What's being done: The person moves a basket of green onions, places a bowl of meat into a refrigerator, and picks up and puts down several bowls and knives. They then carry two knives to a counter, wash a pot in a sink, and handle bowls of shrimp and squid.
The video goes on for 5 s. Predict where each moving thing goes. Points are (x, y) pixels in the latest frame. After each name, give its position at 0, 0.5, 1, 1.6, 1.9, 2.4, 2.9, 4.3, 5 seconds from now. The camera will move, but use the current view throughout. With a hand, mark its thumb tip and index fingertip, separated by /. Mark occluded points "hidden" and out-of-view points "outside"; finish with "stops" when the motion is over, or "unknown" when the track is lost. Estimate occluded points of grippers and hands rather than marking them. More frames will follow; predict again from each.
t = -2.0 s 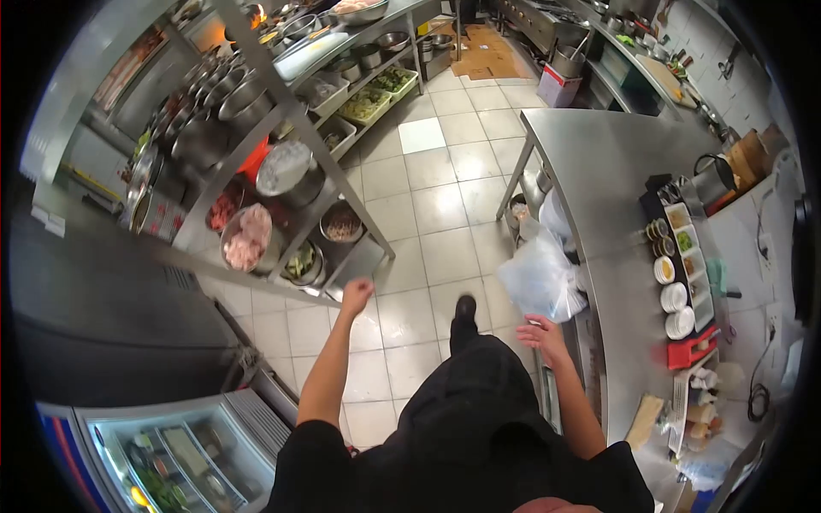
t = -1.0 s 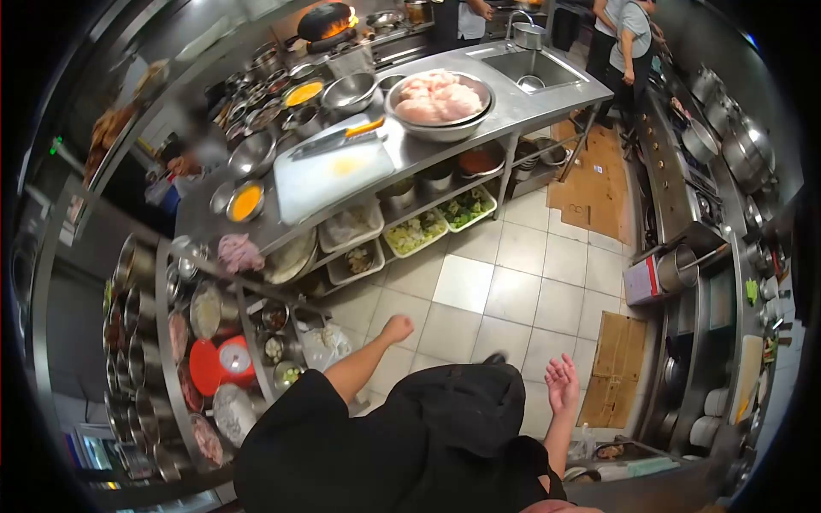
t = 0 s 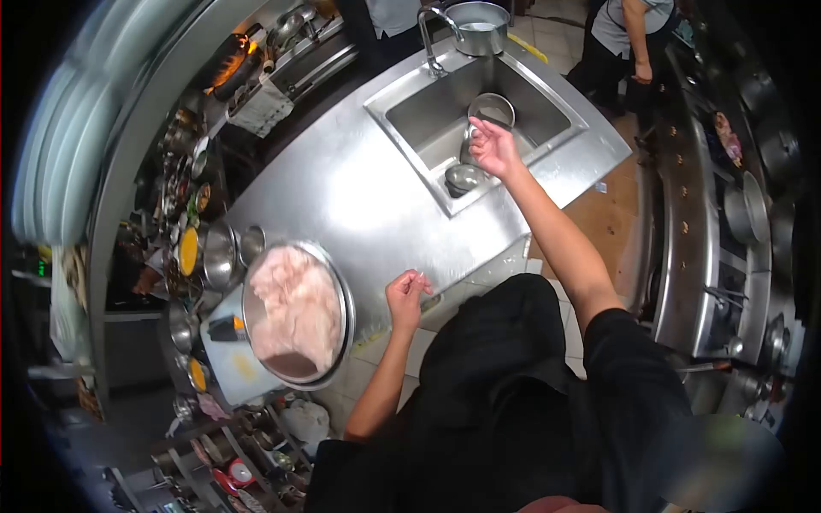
stainless steel pot: (489, 118) (489, 118) (489, 118) (477, 135) (470, 124) (464, 117) (464, 121) (480, 123) (482, 128)
left hand: (419, 272)/(424, 282) (473, 91)/(471, 88) (476, 96)/(476, 96) (479, 144)/(465, 145) (474, 117)/(458, 141) (486, 110)/(480, 130) (476, 140)/(477, 148) (469, 144)/(471, 146) (469, 149)/(470, 148)
right hand: (484, 118)/(473, 116) (451, 44)/(438, 46) (468, 103)/(463, 102) (468, 117)/(470, 117) (477, 100)/(477, 103) (465, 96)/(468, 100) (459, 107)/(462, 104) (494, 126)/(492, 127) (486, 92)/(470, 86)

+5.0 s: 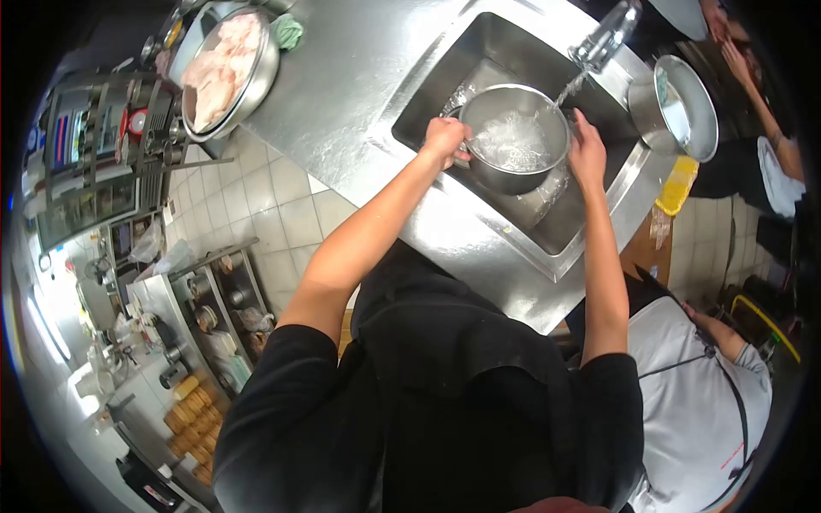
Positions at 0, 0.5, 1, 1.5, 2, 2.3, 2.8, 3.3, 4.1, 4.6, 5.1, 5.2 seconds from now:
stainless steel pot: (513, 137) (515, 175) (199, 202) (102, 233) (140, 247) (126, 236) (115, 253) (106, 254) (102, 247) stops
left hand: (468, 128)/(469, 129) (400, 126)/(422, 131) (229, 233)/(240, 228) (143, 215)/(153, 213) (153, 253)/(154, 253) (138, 242)/(138, 242) (123, 256)/(123, 257) (110, 274)/(110, 272) (126, 302)/(126, 301) (124, 310)/(124, 309) (119, 307)/(118, 306) (120, 306)/(119, 304)
right hand: (574, 133)/(574, 108) (575, 118)/(571, 112) (214, 179)/(231, 166) (115, 216)/(118, 203) (120, 245)/(117, 246) (121, 222)/(124, 214) (118, 242)/(121, 242) (108, 248)/(110, 248) (110, 268)/(111, 267) (115, 291)/(114, 291) stops

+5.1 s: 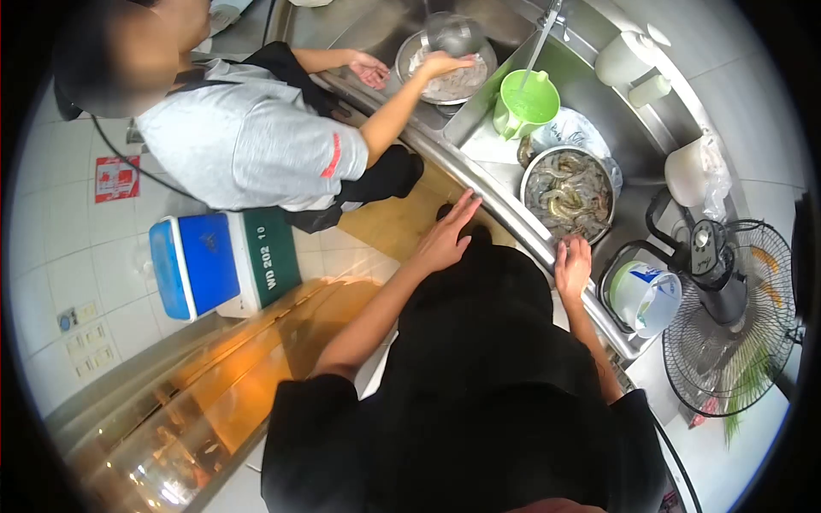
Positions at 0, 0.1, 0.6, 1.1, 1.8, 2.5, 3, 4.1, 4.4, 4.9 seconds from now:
left hand: (465, 229)/(478, 199) (467, 215)/(483, 188) (474, 181)/(487, 181) (475, 183)/(486, 183) (477, 188)/(487, 186) (524, 224)/(511, 210) (544, 224)/(537, 220) (551, 216)/(553, 214) (558, 203)/(558, 190) (589, 204)/(587, 175)
right hand: (562, 244)/(566, 238) (564, 245)/(567, 241) (570, 255)/(571, 247) (572, 255)/(573, 250) (571, 260)/(575, 257) (549, 395)/(550, 390) (602, 361)/(605, 356) (591, 268)/(592, 262) (589, 272)/(592, 264) (589, 275)/(593, 267)

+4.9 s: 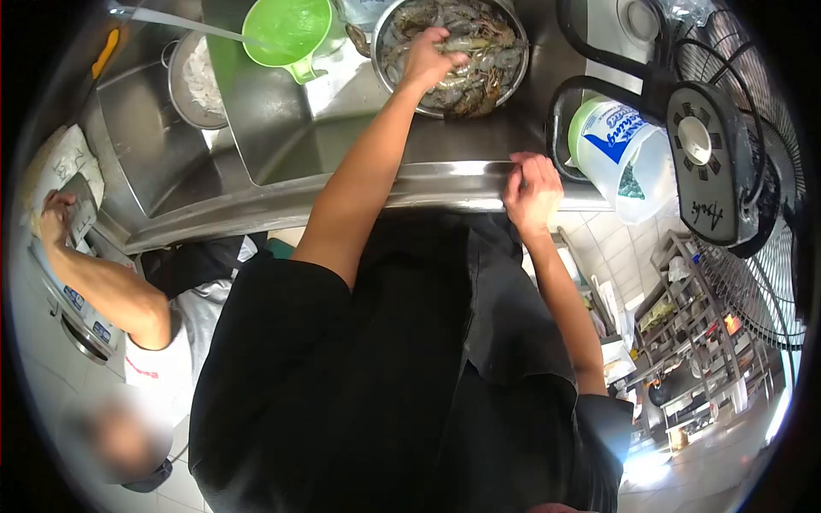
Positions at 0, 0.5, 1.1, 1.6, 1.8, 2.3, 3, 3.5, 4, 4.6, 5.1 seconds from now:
left hand: (464, 57)/(433, 23) (396, 134)/(399, 102) (325, 194)/(328, 184) (325, 194)/(325, 191) (326, 197)/(323, 195) (323, 195)/(321, 196) (325, 195)/(323, 194) (323, 199)/(321, 201) (324, 200)/(321, 200) (325, 197)/(323, 194) (326, 189)/(325, 185)

